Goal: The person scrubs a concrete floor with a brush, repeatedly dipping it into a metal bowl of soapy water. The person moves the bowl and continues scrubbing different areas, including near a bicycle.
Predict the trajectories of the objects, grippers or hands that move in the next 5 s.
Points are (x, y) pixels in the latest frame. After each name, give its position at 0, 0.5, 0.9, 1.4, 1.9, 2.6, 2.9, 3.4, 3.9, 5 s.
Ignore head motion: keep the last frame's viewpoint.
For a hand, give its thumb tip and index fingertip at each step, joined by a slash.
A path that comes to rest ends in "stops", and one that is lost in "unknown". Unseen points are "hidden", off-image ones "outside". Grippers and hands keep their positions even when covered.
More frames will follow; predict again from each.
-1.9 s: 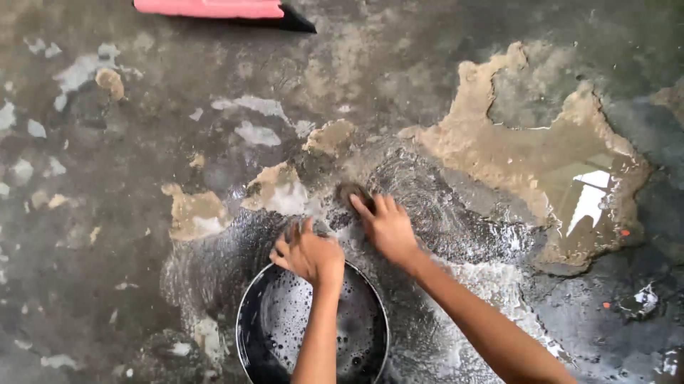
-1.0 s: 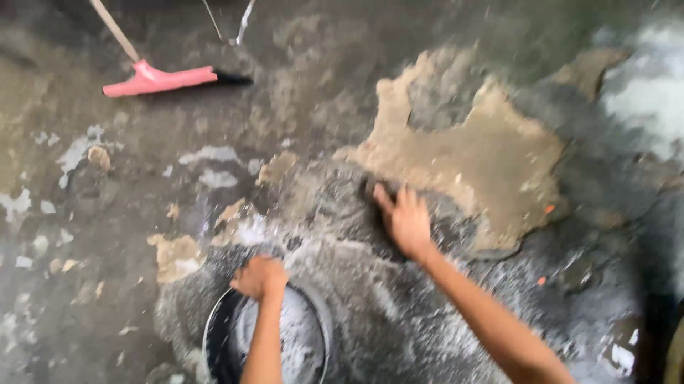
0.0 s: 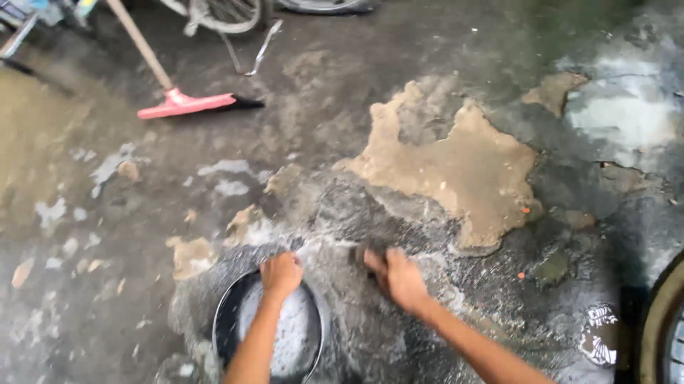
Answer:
scrub brush: (375, 262) (344, 260) (272, 314) (323, 212) (291, 214) (286, 178) (316, 228) (357, 238) (409, 263) (535, 283)
round metal bowl: (268, 326) (276, 334) (269, 335) (275, 322) (276, 321) (273, 318) (276, 321) (274, 324) (289, 299) (289, 299)
left hand: (298, 262)/(299, 268) (253, 283)/(249, 267) (246, 289)/(258, 263) (262, 278)/(271, 258) (267, 279)/(271, 254) (261, 281)/(269, 258) (266, 281)/(272, 264) (270, 279)/(279, 263) (326, 271)/(334, 256) (390, 332)/(396, 321)
right hand: (381, 264)/(390, 258) (345, 279)/(336, 266) (273, 334)/(268, 308) (323, 221)/(319, 203) (297, 220)/(284, 206) (289, 189)/(281, 176) (322, 231)/(311, 218) (356, 242)/(354, 232) (402, 275)/(404, 263) (526, 296)/(546, 280)

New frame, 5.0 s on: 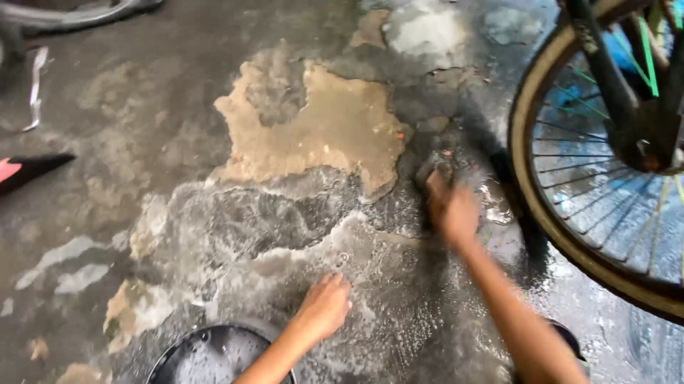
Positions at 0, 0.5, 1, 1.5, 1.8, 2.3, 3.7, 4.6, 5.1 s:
scrub brush: (436, 190) (409, 197) (386, 215) (426, 210) (448, 161) (455, 159) (448, 180) (429, 204) (416, 226)
left hand: (348, 307)/(348, 293) (359, 297)/(368, 282) (350, 289)/(364, 265) (347, 289)/(366, 265) (352, 291)/(364, 264) (344, 283)/(369, 263) (354, 284)/(366, 262) (351, 277)/(367, 259) (343, 286)/(365, 262)
right hand: (435, 204)/(442, 183) (411, 197)/(420, 181) (398, 212)/(402, 199) (434, 212)/(430, 193) (443, 175)/(445, 155) (444, 173)/(448, 153) (443, 188)/(444, 168) (431, 208)/(430, 187) (421, 218)/(430, 230)

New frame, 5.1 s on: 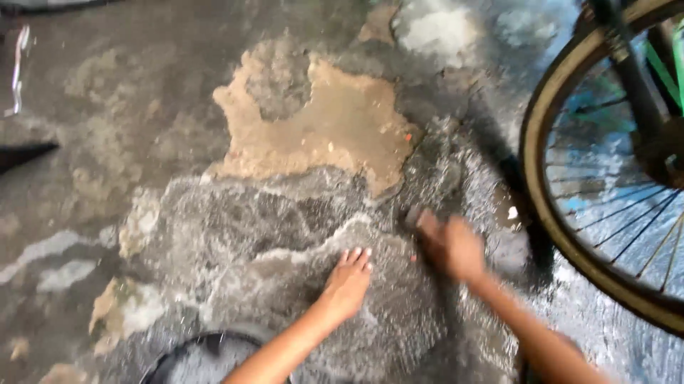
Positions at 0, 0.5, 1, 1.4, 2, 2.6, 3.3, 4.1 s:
scrub brush: (426, 229) (441, 259) (412, 273) (385, 230) (307, 375) (471, 308) (435, 284) (544, 240)
round metal bowl: (212, 363) (212, 363) (212, 363) outside (233, 369) (395, 311) (427, 312) (416, 310)
left hand: (348, 290)/(372, 266) (359, 286)/(371, 266) (327, 286)/(342, 269) (215, 332)/(204, 308) (175, 366)/(156, 364) (338, 281)/(329, 272) (372, 283)/(365, 273) (377, 280)/(368, 262)
right hand: (432, 222)/(441, 234) (445, 264)/(449, 245) (419, 278)/(415, 275) (382, 218)/(366, 214) (296, 372)/(307, 363) (461, 307)/(483, 308) (435, 296)/(436, 283) (535, 258)/(541, 234)

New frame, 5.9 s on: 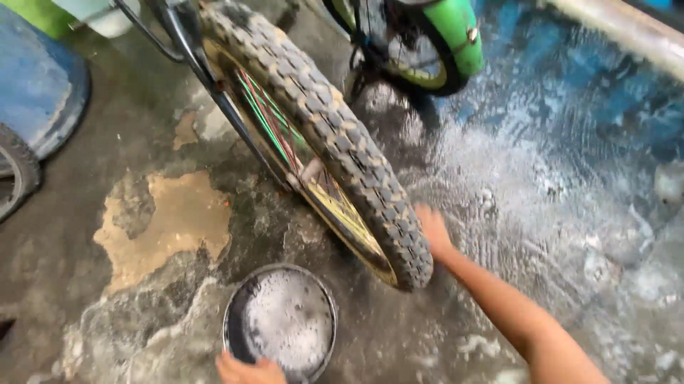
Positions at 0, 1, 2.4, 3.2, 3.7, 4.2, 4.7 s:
scrub brush: hidden (435, 271) (434, 346) (434, 297) (443, 296) (453, 274) (478, 206)
round metal bowl: hidden (286, 318) (448, 326) (443, 298) (432, 291) (449, 289) (454, 289)
right hand: (418, 237)/(418, 224) (444, 283)/(440, 283) (459, 352)/(437, 339) (447, 297)/(437, 302) (455, 294)/(440, 300) (468, 266)/(440, 275) (478, 209)/(462, 200)

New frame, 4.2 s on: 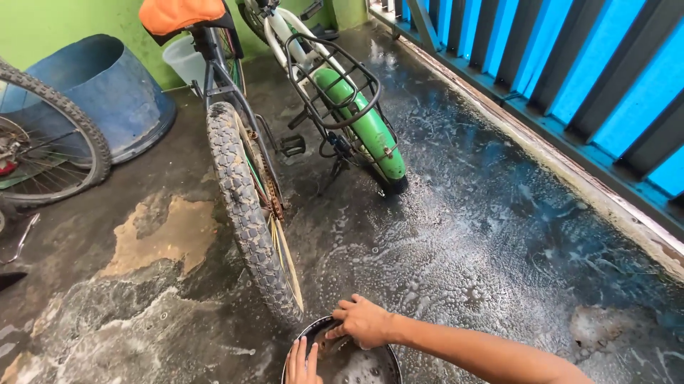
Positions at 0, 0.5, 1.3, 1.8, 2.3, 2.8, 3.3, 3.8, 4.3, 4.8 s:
scrub brush: (337, 339) (386, 289) (325, 279) (326, 264) (333, 234) (412, 231) (426, 230) (401, 255) (411, 287) (411, 318)
left hand: (306, 370)/(316, 344) (344, 297)/(345, 292) (339, 299)/(341, 299) (338, 300)/(337, 298) (338, 304)/(339, 299) (339, 300)/(338, 297) (337, 304)/(337, 302) stops
right hand: (351, 336)/(326, 337) (382, 291)/(377, 281) (336, 288)/(323, 274) (337, 259)/(334, 258) (337, 237)/(325, 226) (409, 232)/(411, 240) (422, 238)/(419, 239) (412, 266)/(407, 257) (424, 280)/(434, 274) (426, 320)/(420, 312)

